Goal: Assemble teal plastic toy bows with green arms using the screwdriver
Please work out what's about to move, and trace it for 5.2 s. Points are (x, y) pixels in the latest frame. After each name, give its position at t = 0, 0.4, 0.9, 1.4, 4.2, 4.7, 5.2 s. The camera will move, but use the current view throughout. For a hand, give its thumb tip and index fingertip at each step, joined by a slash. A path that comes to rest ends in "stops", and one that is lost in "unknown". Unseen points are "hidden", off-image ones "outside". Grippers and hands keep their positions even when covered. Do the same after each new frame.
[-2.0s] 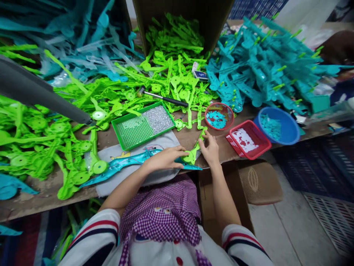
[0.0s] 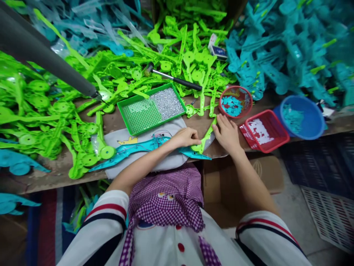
gray electric screwdriver: (47, 59) (47, 59) (47, 59) hidden (149, 54) (154, 55) (166, 38)
right hand: (213, 125)/(214, 115) (215, 125)/(217, 114) (212, 123)/(213, 114) (212, 120)/(217, 112) (129, 62)/(131, 72) (136, 64)/(133, 72) (140, 45)/(138, 57)

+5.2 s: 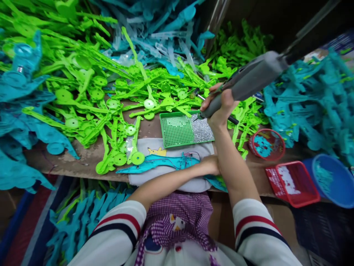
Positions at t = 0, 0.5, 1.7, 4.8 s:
gray electric screwdriver: (243, 84) (318, 146) (305, 132) (339, 164)
left hand: (228, 172)/(230, 165) (226, 173)/(226, 173) stops
right hand: (227, 88)/(209, 90) (301, 144)/(284, 139) (293, 132)/(275, 132) (322, 172)/(284, 153)

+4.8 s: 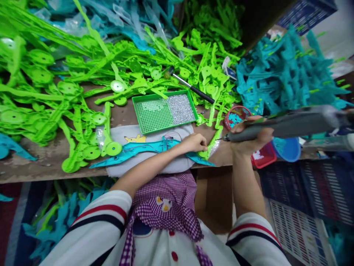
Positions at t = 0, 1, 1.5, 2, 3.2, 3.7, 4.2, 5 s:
gray electric screwdriver: (285, 124) (267, 131) (260, 130) (273, 124) (191, 65) (193, 65) (202, 60) (285, 156)
right hand: (273, 133)/(248, 123) (255, 134)/(241, 128) (251, 132)/(238, 129) (269, 125)/(244, 118) (179, 56)/(170, 70) (181, 59)/(171, 70) (195, 49)/(174, 58) (292, 165)/(246, 146)

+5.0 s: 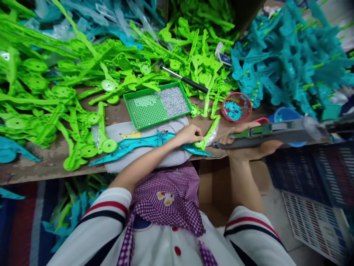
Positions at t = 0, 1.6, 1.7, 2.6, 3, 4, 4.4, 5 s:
gray electric screwdriver: (274, 134) (220, 82) (226, 80) (179, 62) (47, 27) stops
right hand: (282, 143)/(236, 130) (203, 102)/(212, 85) (207, 105)/(216, 88) (174, 106)/(177, 88) (163, 133)/(157, 133) (158, 128)/(155, 130) (166, 130)/(164, 131) (170, 130)/(168, 131)

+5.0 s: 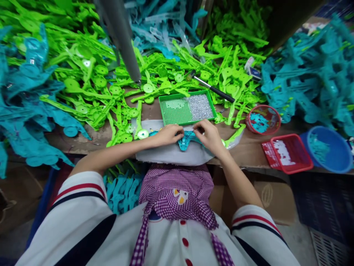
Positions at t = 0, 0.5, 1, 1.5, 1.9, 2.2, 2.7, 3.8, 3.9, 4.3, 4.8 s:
teal plastic toy bow: (185, 138) (186, 139) (186, 137) (189, 138) (190, 139) (192, 140) (187, 137) (180, 135) (181, 136) (182, 136) (183, 135)
left hand: (183, 135)/(183, 137) (188, 132)/(187, 132) (192, 128)/(193, 130) (195, 132)/(196, 133) (192, 135)/(192, 138) (192, 140)/(190, 144) (191, 136)/(185, 136) stops
right hand: (195, 131)/(194, 132) (200, 135)/(200, 135) (182, 140)/(179, 135) (181, 148)/(177, 139) (197, 148)/(191, 143) (196, 128)/(195, 121) (196, 133)/(197, 134) (194, 135)/(190, 132) (194, 136)/(190, 132) (195, 136)/(190, 133) (192, 131)/(191, 132)

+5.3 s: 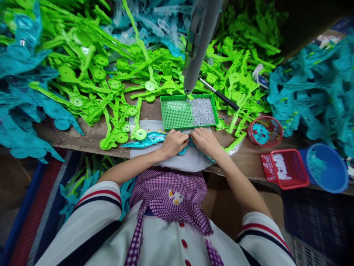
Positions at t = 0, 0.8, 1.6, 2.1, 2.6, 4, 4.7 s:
left hand: (188, 140)/(185, 143) (190, 142)/(194, 141) (187, 135)/(189, 136) (197, 140)/(204, 144) (196, 152)/(204, 138) (189, 147)/(187, 147) (189, 147)/(187, 147)
right hand: (191, 137)/(190, 139) (196, 136)/(195, 137) (192, 147)/(191, 147) (190, 145)/(189, 145) (195, 139)/(194, 142) (190, 138)/(189, 139) (192, 137)/(191, 138)

